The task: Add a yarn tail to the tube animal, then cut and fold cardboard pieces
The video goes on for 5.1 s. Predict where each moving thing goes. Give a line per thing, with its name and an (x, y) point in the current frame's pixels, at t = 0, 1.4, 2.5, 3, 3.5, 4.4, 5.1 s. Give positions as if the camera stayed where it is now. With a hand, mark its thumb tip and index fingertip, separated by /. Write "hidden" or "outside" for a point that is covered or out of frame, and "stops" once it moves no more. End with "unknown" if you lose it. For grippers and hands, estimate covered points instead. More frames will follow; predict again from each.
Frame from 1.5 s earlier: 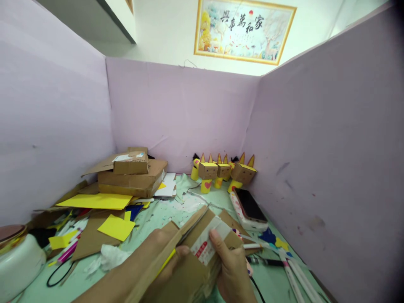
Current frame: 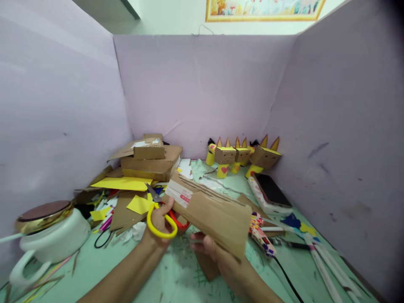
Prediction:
scissors with red and yellow handles: (162, 212) hidden (197, 240) (195, 239) (193, 239) (193, 243) (193, 232)
long cardboard piece with label: (211, 215) (264, 188) (255, 193) (241, 194) (239, 201) (241, 212) (243, 214)
short ragged cardboard strip: hidden hidden hidden hidden hidden (206, 214) (227, 195)
right hand: (208, 238)/(202, 227) (250, 204)/(250, 200) (243, 208)/(244, 203) (227, 219)/(227, 209) (245, 212)/(240, 202) (240, 212)/(241, 198) (237, 216)/(236, 202)

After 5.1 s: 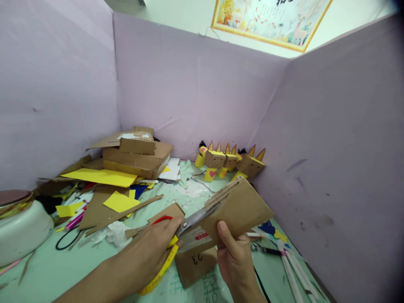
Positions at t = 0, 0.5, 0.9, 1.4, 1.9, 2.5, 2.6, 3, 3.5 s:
scissors with red and yellow handles: (175, 236) (175, 236) (175, 235) (166, 221) (178, 226) (185, 224) (183, 223) (188, 225) (191, 229)
long cardboard piece with label: (227, 219) (227, 219) (223, 222) (223, 220) (224, 222) (226, 221) (228, 220) (220, 226) (220, 227)
short ragged cardboard strip: (215, 199) (217, 198) (216, 202) (226, 198) (220, 201) (219, 201) (223, 200) (211, 204) (212, 205)
left hand: (179, 241)/(189, 227) (176, 232)/(182, 234) (175, 235)/(180, 234) (165, 228)/(175, 216) (174, 231)/(181, 228) (183, 228)/(188, 226) (179, 226)/(187, 225) (190, 228)/(193, 228) (193, 228)/(196, 225)
right hand: (222, 221)/(221, 207) (222, 221)/(218, 207) (237, 214)/(242, 199) (246, 210)/(252, 198) (242, 213)/(245, 198) (238, 215)/(240, 200) (242, 214)/(243, 199) (232, 217)/(234, 200) (228, 219)/(227, 202)

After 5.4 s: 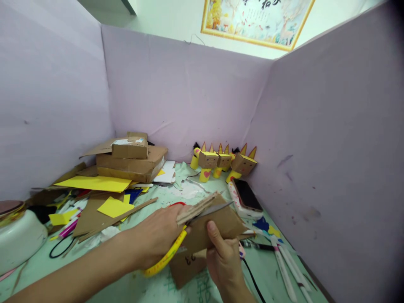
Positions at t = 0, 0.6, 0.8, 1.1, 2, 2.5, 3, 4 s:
scissors with red and yellow handles: (184, 230) (162, 210) (157, 206) (148, 198) (139, 212) stops
long cardboard piece with label: (205, 229) (203, 231) (193, 246) (187, 245) (189, 256) (179, 269) (126, 192) hidden
short ragged cardboard strip: (198, 209) (197, 208) (190, 205) (136, 231) stops
small cardboard piece marked 23: (188, 266) (188, 266) (188, 266) (188, 266) (188, 266) (188, 266) (190, 255) (169, 193)
right hand: (211, 221)/(212, 206) (209, 221)/(211, 206) (208, 217)/(213, 202) (208, 211)/(205, 204) (206, 273)/(203, 266) outside (207, 299)/(193, 302) (186, 229)/(180, 219)

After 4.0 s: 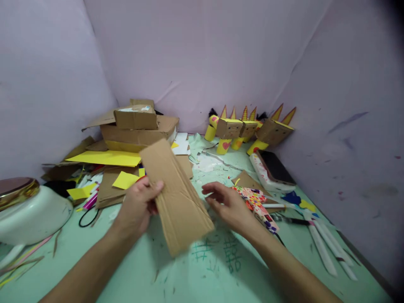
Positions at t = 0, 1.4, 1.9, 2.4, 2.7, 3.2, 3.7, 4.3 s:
right hand: (209, 203)/(201, 193) (226, 276)/(208, 265) (218, 254)/(214, 251) (220, 256)/(217, 255) (219, 250)/(225, 256) (227, 255)/(223, 257) (222, 270)/(213, 264) (221, 262)/(216, 267)

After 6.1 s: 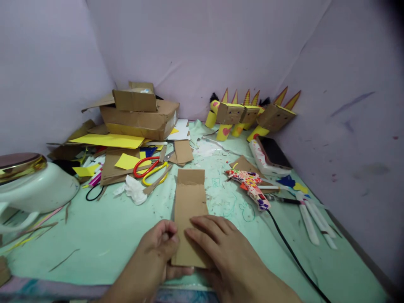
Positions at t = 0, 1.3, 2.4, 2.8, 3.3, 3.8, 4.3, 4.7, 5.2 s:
long cardboard piece with label: (191, 217) (192, 198) (192, 198) (194, 199) (192, 199) (202, 219) (205, 228) (206, 232) (206, 232)
left hand: (178, 230)/(175, 231) (187, 225)/(182, 235) (183, 228)/(178, 231) (182, 229)/(177, 231) (175, 182)/(176, 170) (185, 190)/(189, 181) (191, 199)/(188, 199) (192, 200)/(189, 201) (186, 207)/(190, 205)
right hand: (207, 266)/(188, 235) (200, 225)/(203, 227) (203, 225)/(212, 230) (207, 229)/(216, 233) (221, 232)/(213, 224) (203, 196)/(198, 183) (203, 200)/(207, 199) (207, 200)/(205, 198) (215, 206)/(205, 203)

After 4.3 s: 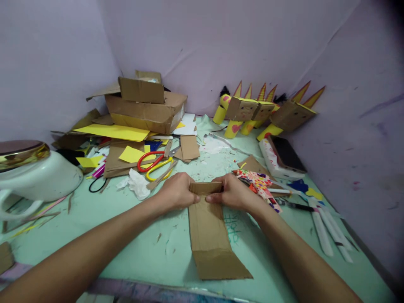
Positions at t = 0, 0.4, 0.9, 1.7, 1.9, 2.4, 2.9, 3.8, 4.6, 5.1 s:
long cardboard piece with label: (209, 229) (209, 233) (210, 234) (212, 201) (202, 201) (210, 227) (210, 220) (210, 211) stops
left hand: (196, 198)/(192, 197) (196, 198)/(193, 199) (190, 205)/(194, 204) (208, 223)/(223, 203) (192, 233)/(214, 227) (185, 257)/(206, 248) (189, 256)/(205, 257) (192, 241)/(187, 244) (191, 241)/(193, 245) unknown
right hand: (208, 200)/(212, 198) (212, 199)/(210, 197) (220, 206)/(210, 202) (225, 219)/(233, 214) (226, 273)/(238, 266) (234, 269)/(214, 259) (229, 258)/(210, 251) (224, 244)/(226, 253) (236, 235)/(235, 238) (215, 196)/(207, 190)

